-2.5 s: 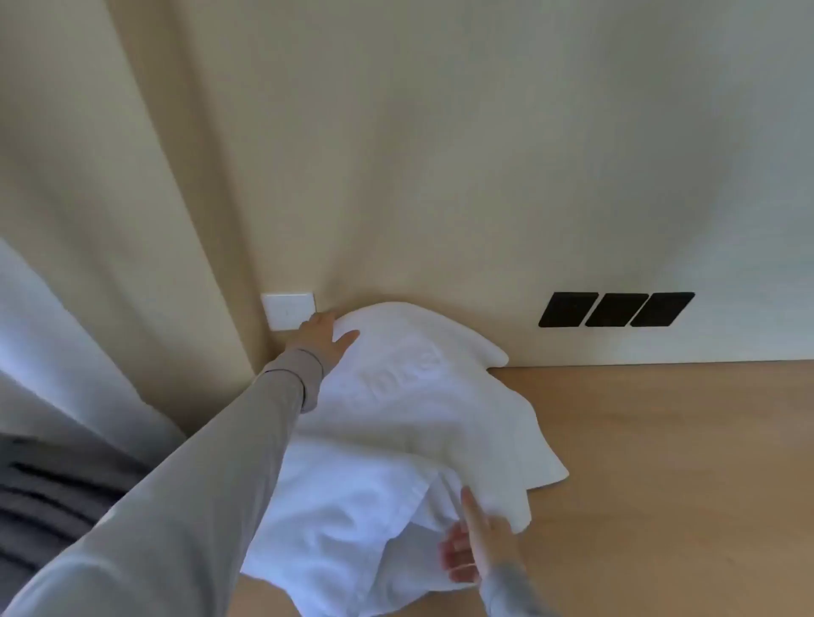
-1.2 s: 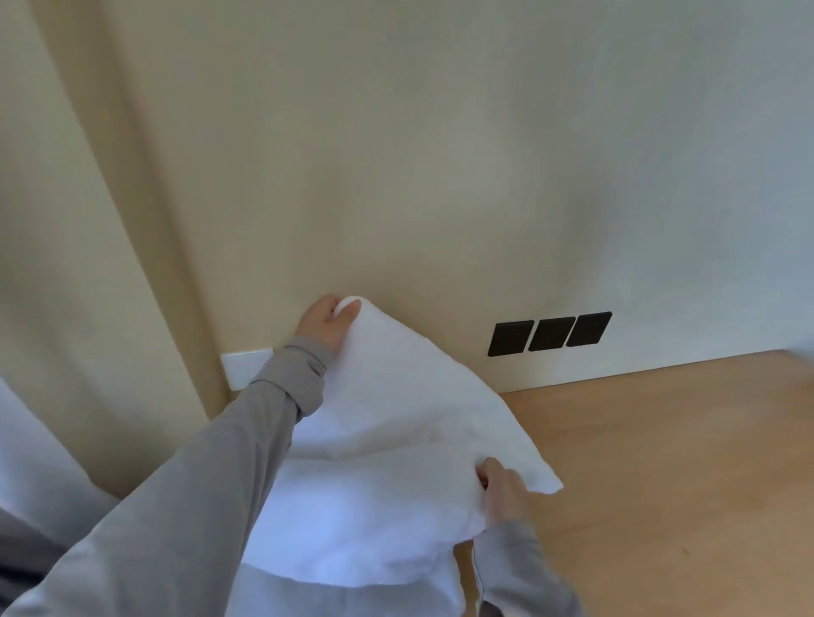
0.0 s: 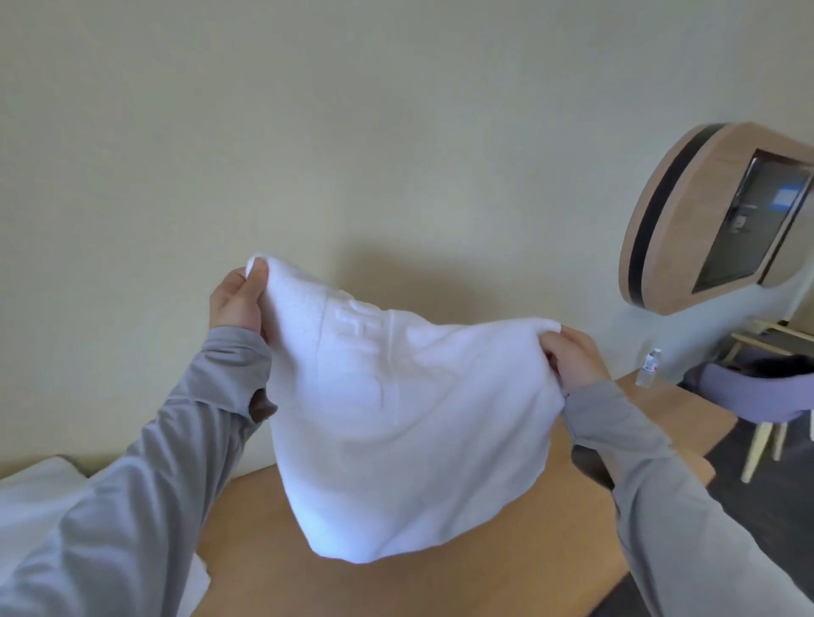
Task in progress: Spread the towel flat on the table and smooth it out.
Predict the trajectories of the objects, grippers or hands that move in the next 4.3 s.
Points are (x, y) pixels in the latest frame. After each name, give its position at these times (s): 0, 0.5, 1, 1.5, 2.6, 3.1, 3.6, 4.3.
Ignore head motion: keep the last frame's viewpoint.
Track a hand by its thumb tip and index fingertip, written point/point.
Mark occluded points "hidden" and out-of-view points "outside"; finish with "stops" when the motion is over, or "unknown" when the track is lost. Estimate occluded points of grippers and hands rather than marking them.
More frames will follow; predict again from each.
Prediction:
white towel with embossed U Hotel logo: (401, 426) (505, 414) (481, 454) (475, 457) (483, 469) (486, 474) (477, 482) (490, 471)
left hand: (261, 263)/(263, 286) (417, 266)/(413, 284) (451, 374)/(431, 374) (405, 467)/(389, 498) (394, 487)/(341, 488) (397, 518)/(363, 559) (355, 575)/outside (371, 616)/outside
right hand: (538, 344)/(556, 355) (613, 344)/(633, 353) (519, 477)/(518, 481) (529, 425)/(545, 434) (503, 441)/(506, 422) (530, 461)/(528, 441) (524, 460)/(518, 441) (472, 524)/(456, 497)

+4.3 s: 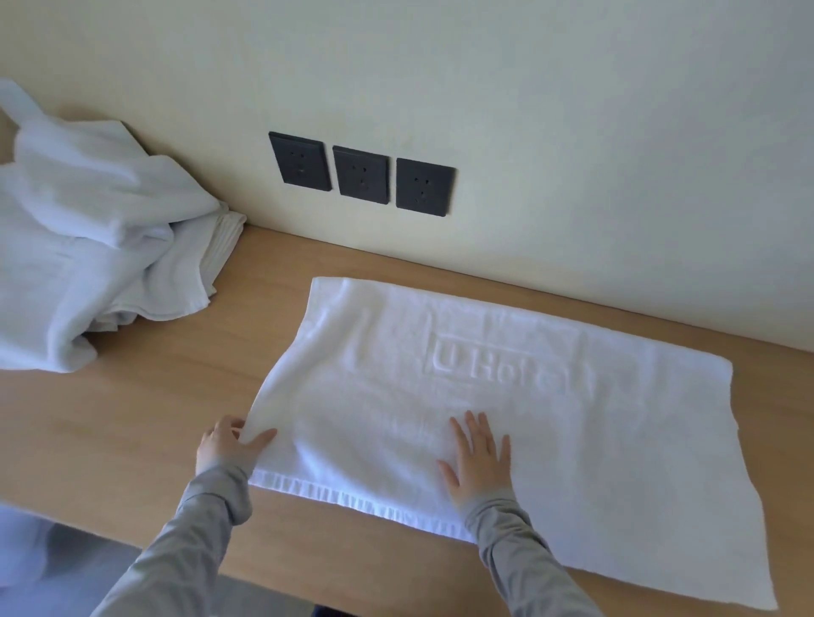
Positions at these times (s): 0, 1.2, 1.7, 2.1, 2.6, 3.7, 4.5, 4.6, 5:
white towel with embossed U Hotel logo: (515, 426) (447, 407) (447, 404) (435, 399) (397, 417) (376, 389) (378, 391) (380, 391) (380, 403)
left hand: (272, 434)/(245, 428) (258, 432)/(251, 434) (254, 429)/(257, 430) (252, 431)/(257, 432) (253, 459)/(250, 452) (244, 473)/(241, 464) (244, 473)/(245, 465) (247, 469)/(247, 462) (251, 461)/(250, 455)
right hand: (439, 454)/(452, 412) (266, 426)/(258, 429) (265, 430)/(258, 420) (262, 433)/(255, 421) (318, 334)/(291, 320) (316, 271)/(314, 280) (319, 270)/(319, 266) (316, 273)/(320, 265) (299, 319)/(285, 301)

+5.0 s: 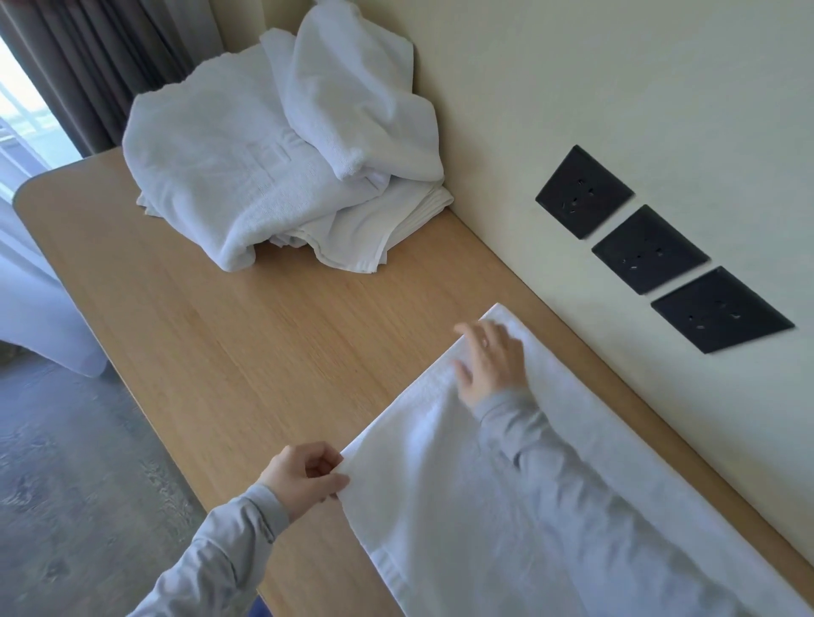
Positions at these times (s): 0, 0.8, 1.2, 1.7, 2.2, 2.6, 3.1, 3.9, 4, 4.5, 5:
white towel with embossed U Hotel logo: (509, 528) (609, 573) outside outside (630, 606) (553, 562) (538, 508) (627, 499) (708, 472) hidden hidden
left hand: (337, 482)/(342, 478) (369, 470)/(361, 467) (427, 492)/(413, 485) (398, 488)/(407, 492) (406, 494)/(382, 492) (410, 520)/(395, 517) (362, 540)/(356, 517) (431, 257)/(448, 237) (547, 134)/(583, 105) unknown
right hand: (462, 358)/(459, 328) (427, 465)/(433, 472) (540, 480)/(527, 477) (429, 496)/(424, 499) (405, 521)/(386, 498) (499, 382)/(453, 370) (538, 328)/(497, 323) outside outside unknown

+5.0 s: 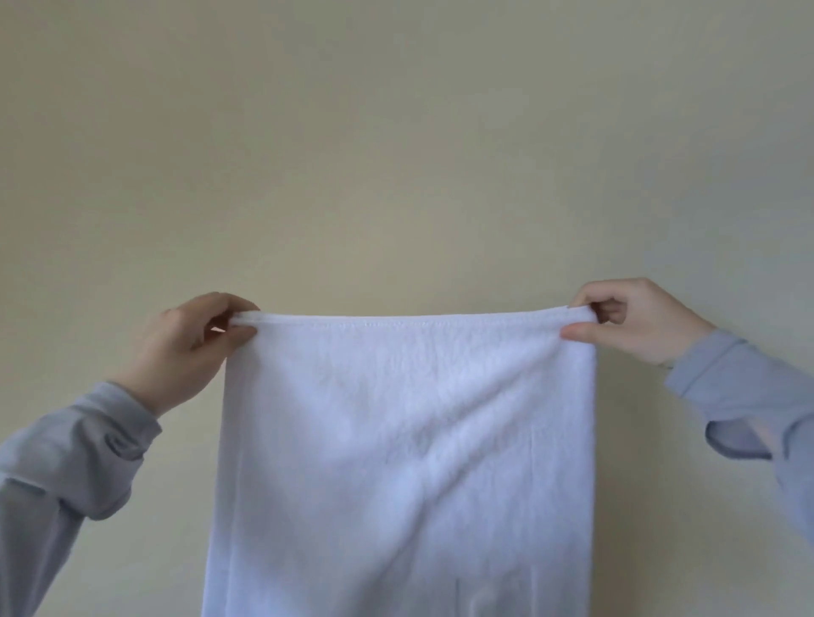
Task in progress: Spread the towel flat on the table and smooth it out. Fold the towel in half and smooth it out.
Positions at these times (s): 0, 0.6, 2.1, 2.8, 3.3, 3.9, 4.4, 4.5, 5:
white towel with embossed U Hotel logo: (407, 509) (416, 494) (453, 530) (680, 583) outside outside outside outside outside
left hand: (253, 324)/(259, 317) (243, 307)/(257, 306) (291, 332)/(298, 322) (578, 382)/(541, 358) outside outside unknown
right hand: (563, 332)/(579, 325) (562, 334)/(581, 331) (602, 330)/(608, 316) (800, 310)/outside (547, 553)/(537, 550) outside outside outside outside

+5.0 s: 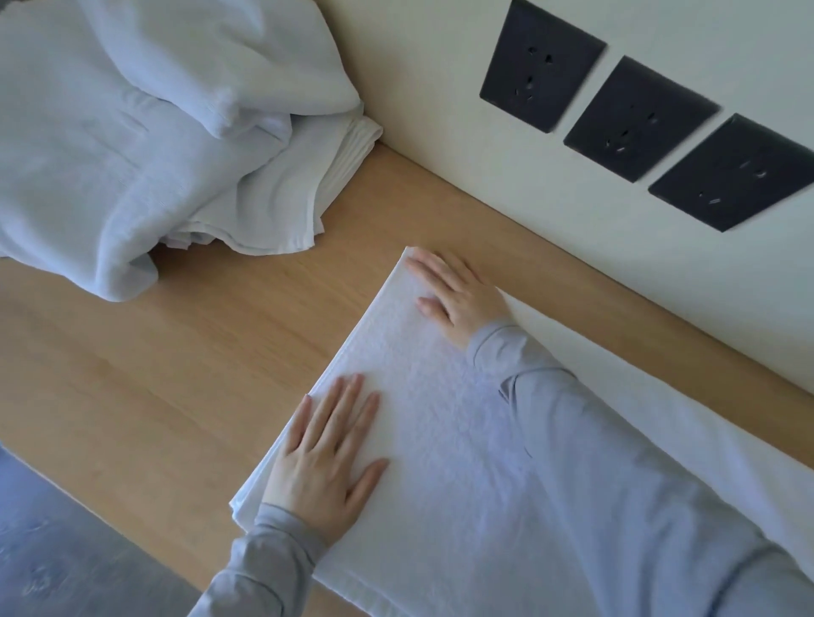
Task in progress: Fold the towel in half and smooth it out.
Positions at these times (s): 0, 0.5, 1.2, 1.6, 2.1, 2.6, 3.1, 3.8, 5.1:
white towel with embossed U Hotel logo: (528, 496) (597, 526) (605, 563) (579, 544) (571, 523) (600, 539) (645, 557) (631, 565) (687, 606)
left hand: (381, 454)/(371, 394) (379, 451)/(368, 392) (447, 482)/(429, 424) (447, 487)/(429, 421) (627, 493)/(612, 428) (622, 481)/(593, 418) (608, 475)/(591, 417) (612, 479)/(596, 418) outside
right hand: (422, 299)/(414, 266) (408, 423)/(403, 375) (446, 500)/(457, 448) (651, 532)/(669, 484) (645, 494)/(660, 448) outside (662, 464)/(656, 417) outside/(735, 595) outside

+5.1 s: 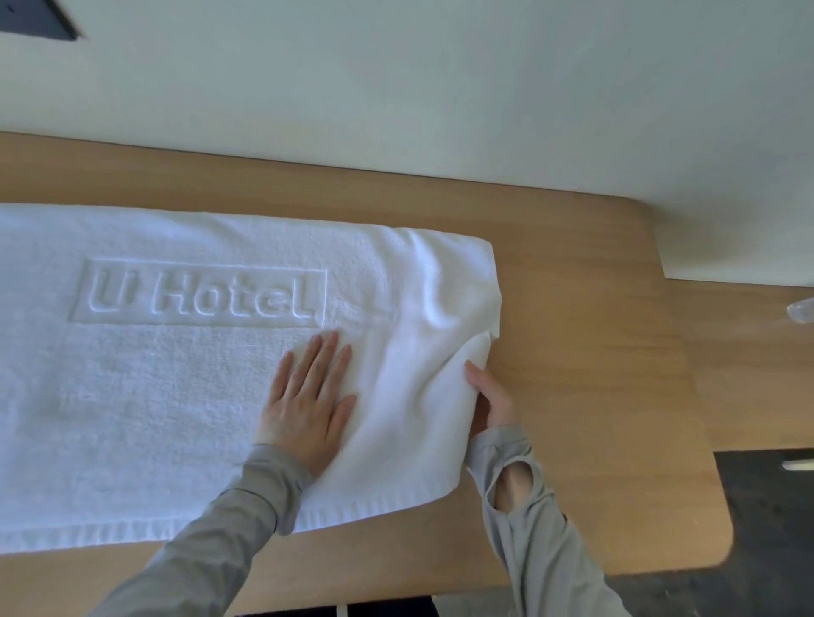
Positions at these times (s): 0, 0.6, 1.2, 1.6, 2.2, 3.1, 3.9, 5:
right hand: (459, 368)/(442, 353) (449, 356)/(445, 349) (478, 440)/(480, 440) (481, 449)/(487, 459) (488, 471)/(490, 488) (431, 321)/(452, 283) (491, 236)/(503, 237) (418, 446)/(428, 396)

